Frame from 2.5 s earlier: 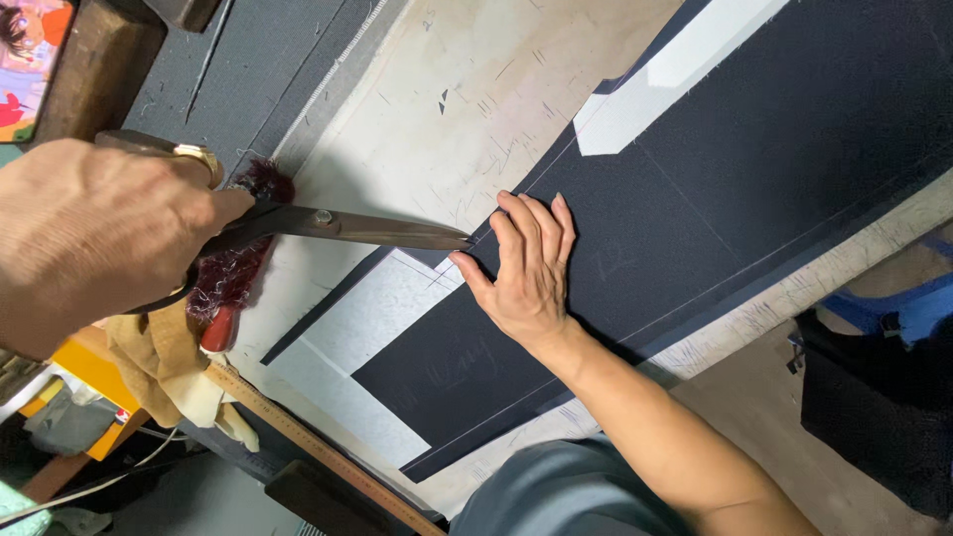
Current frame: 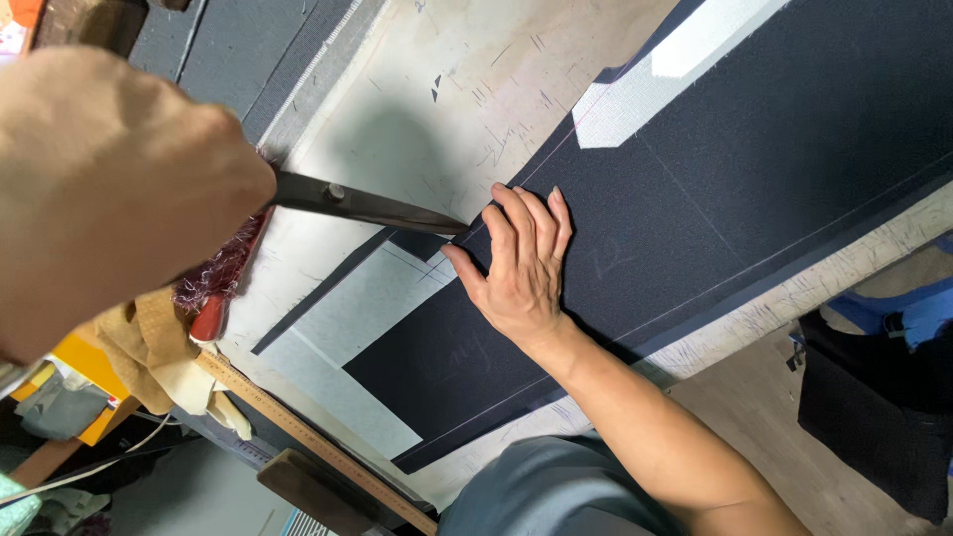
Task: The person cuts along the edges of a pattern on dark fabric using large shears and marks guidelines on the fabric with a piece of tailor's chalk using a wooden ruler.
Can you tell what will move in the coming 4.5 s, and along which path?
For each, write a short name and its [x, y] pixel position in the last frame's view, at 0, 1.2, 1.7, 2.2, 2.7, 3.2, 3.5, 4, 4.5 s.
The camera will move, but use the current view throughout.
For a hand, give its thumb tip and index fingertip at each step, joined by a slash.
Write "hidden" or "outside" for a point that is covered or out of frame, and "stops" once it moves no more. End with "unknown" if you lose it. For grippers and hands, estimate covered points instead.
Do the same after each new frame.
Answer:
large metal tailor's shears: [305, 194] [432, 304] outside outside stops
dark fabric panel with white interfacing: [625, 231] [625, 231] [625, 231] [625, 231] [546, 267] outside [583, 426] [561, 382] hidden
left hand: [72, 169]/[61, 224] [590, 410]/[544, 371] [455, 472]/[445, 455] [468, 430]/[465, 418] [587, 376]/[586, 363] outside [604, 458]/[606, 458] [583, 342]/[570, 351] unknown
right hand: [443, 242]/[485, 210] [462, 342]/[426, 296] outside outside outside outside [786, 436]/[802, 408] [708, 433]/[706, 414] outside

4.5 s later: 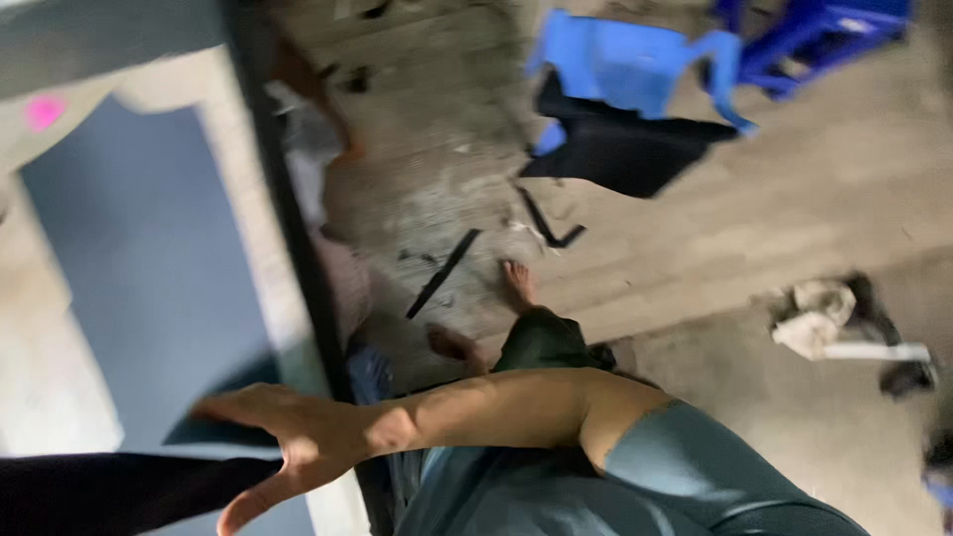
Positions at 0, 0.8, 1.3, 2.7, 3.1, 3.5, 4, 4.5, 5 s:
dark fabric panel with white interfacing: [119, 491] [728, 113] [681, 104] [476, 281] hidden hidden hidden hidden hidden
wooden ruler: hidden hidden hidden outside outside outside outside [239, 305] [231, 249]
pink tailor's chalk: [43, 112] [43, 112] [43, 112] [43, 112] [43, 112] [57, 108] [51, 105] [55, 86] [120, 96]
left hand: [157, 340]/[149, 357] [653, 37]/[640, 50] [706, 21]/outside outside outside outside outside [260, 318]/[271, 312] [241, 245]/[263, 257]
right hand: [240, 499]/[195, 425] [714, 241]/[703, 235] [658, 235]/[659, 227] [204, 300]/[228, 299] [49, 134]/[59, 133] [49, 108]/[53, 88] [56, 112]/[40, 99] [67, 94]/[70, 92] [122, 94]/[124, 105]

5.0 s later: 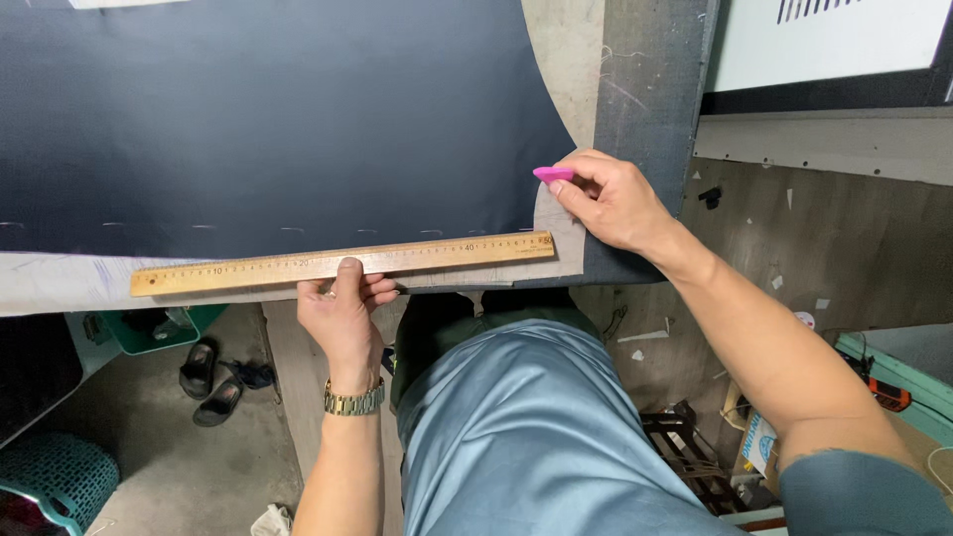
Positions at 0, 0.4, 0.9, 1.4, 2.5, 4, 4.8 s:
wooden ruler: [343, 264] [346, 262] [345, 263] [344, 262] [340, 264] [304, 268] [285, 265]
pink tailor's chalk: [552, 174] [554, 183] [559, 189] [558, 192] [510, 232] [480, 234] [458, 236]
left hand: [352, 258]/[338, 271] [353, 259]/[340, 273] [353, 259]/[339, 271] [353, 258]/[340, 270] [352, 257]/[340, 271] [318, 261]/[309, 272] [307, 260]/[298, 269]
right hand: [552, 183]/[543, 173] [558, 190]/[550, 182] [561, 197]/[557, 191] [562, 200]/[557, 193] [511, 233]/[507, 229] [487, 236]/[486, 231] [463, 239]/[466, 235]

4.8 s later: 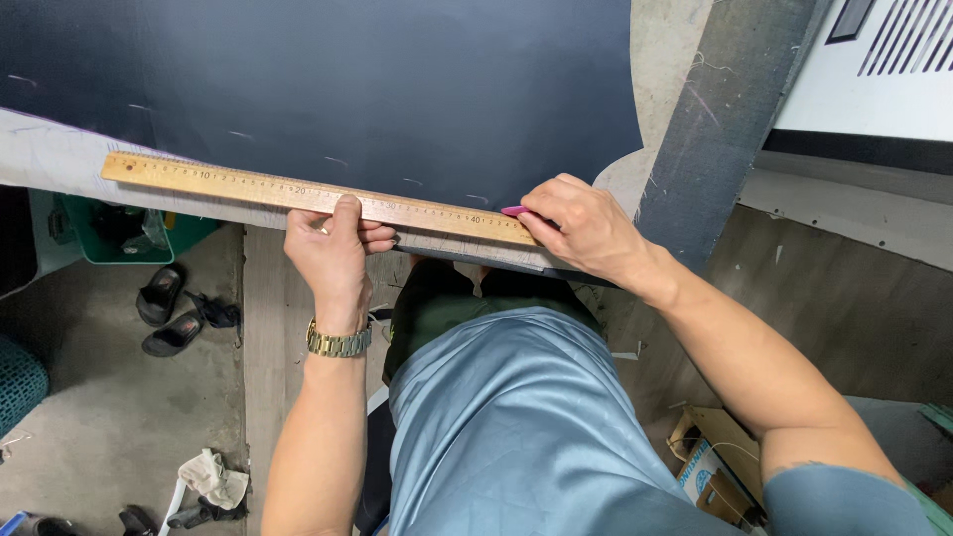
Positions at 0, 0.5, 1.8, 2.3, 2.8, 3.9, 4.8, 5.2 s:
wooden ruler: [325, 199] [301, 199] [255, 182] [223, 176] [191, 161] [201, 163] [129, 143] [130, 144]
pink tailor's chalk: [515, 210] [483, 207] [439, 198] [409, 190] [406, 190] [336, 174] stops
left hand: [350, 199]/[335, 207] [338, 199]/[324, 208] [295, 185]/[284, 193] [266, 182]/[260, 188] [228, 167]/[221, 172] [226, 167]/[222, 173] [163, 149]/[163, 154] [162, 149]/[161, 154]
right hand: [516, 215]/[519, 212] [485, 212]/[489, 208] [439, 204]/[446, 200] [409, 197]/[416, 191] [409, 194]/[414, 190] [339, 180]/[346, 174] stops

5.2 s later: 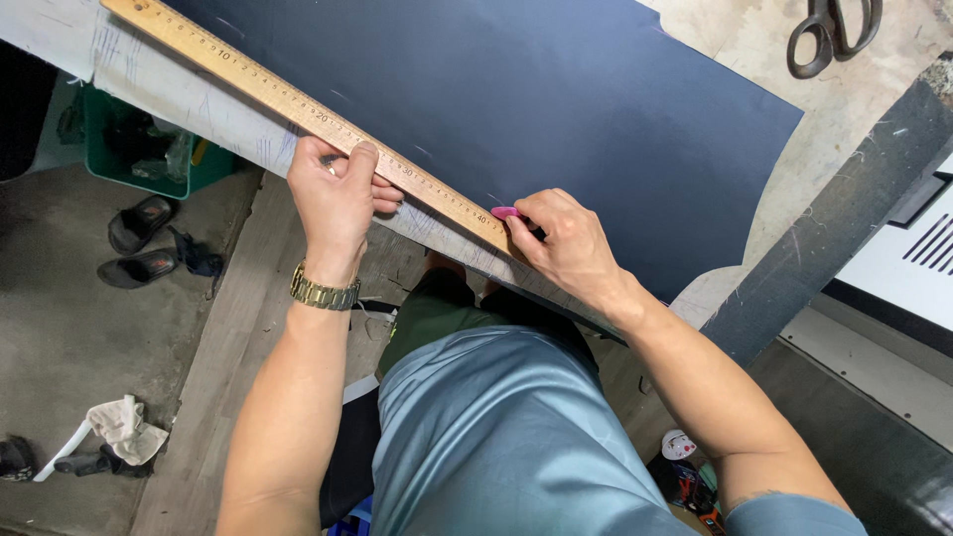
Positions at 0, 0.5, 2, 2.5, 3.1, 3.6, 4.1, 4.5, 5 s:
wooden ruler: [335, 131] [334, 130] [261, 83] [257, 81] [212, 45] [200, 38] [211, 112] [183, 69] [156, 27]
pink tailor's chalk: [505, 211] [455, 180] [401, 145] [338, 103] [334, 98] [280, 62] [301, 101] [329, 86] [271, 53]
left hand: [366, 147]/[352, 146] [363, 145]/[351, 148] [284, 90]/[276, 98] [279, 93]/[274, 96] [219, 45]/[218, 54] [218, 44]/[219, 55] [243, 125]/[247, 131] [147, 48]/[160, 59] outside/[140, 14]
right hand: [508, 218]/[512, 213] [456, 187]/[461, 184] [403, 148]/[408, 148] [337, 112]/[346, 106] [334, 106]/[343, 102] [279, 70]/[291, 68] [303, 120]/[317, 123] [324, 98]/[336, 94] [269, 57]/[274, 52]

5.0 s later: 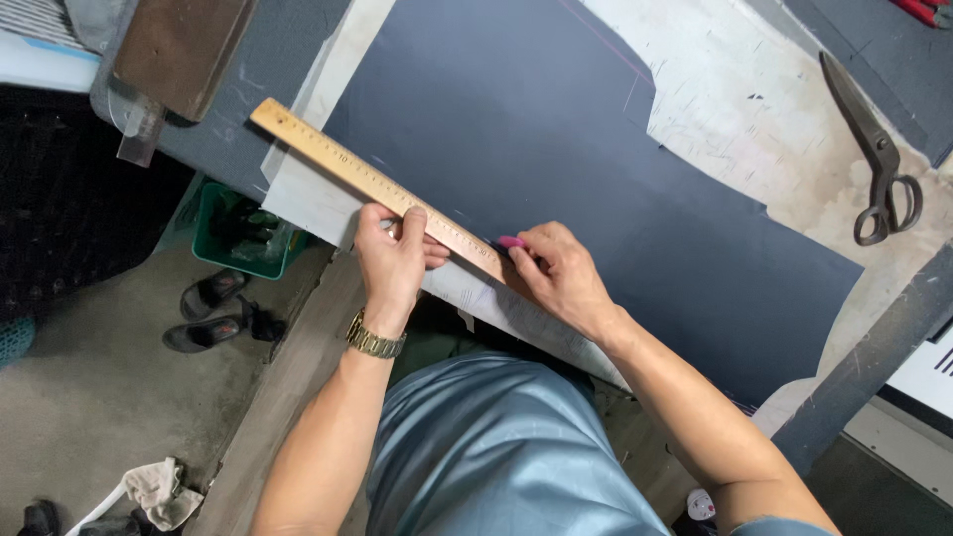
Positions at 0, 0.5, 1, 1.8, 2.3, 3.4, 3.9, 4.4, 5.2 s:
wooden ruler: [424, 220] [425, 211] [422, 207] [425, 206] [425, 206] [417, 204] [416, 203] [417, 201] [405, 200]
pink tailor's chalk: [511, 243] [504, 236] [502, 236] [517, 226] [502, 237] [480, 221] [481, 222] [465, 208] [437, 191]
left hand: [416, 205]/[407, 207] [417, 202]/[408, 203] [415, 198]/[407, 200] [417, 197]/[409, 200] [418, 198]/[409, 200] [404, 193]/[399, 197] [401, 188]/[394, 193] [402, 186]/[398, 194] [392, 184]/[392, 193]
right hand: [512, 247]/[510, 240] [504, 244]/[508, 237] [504, 243]/[508, 238] [516, 232]/[520, 225] [504, 244]/[508, 237] [482, 229]/[486, 223] [481, 230]/[486, 223] [468, 218]/[472, 211] [440, 202]/[445, 196]

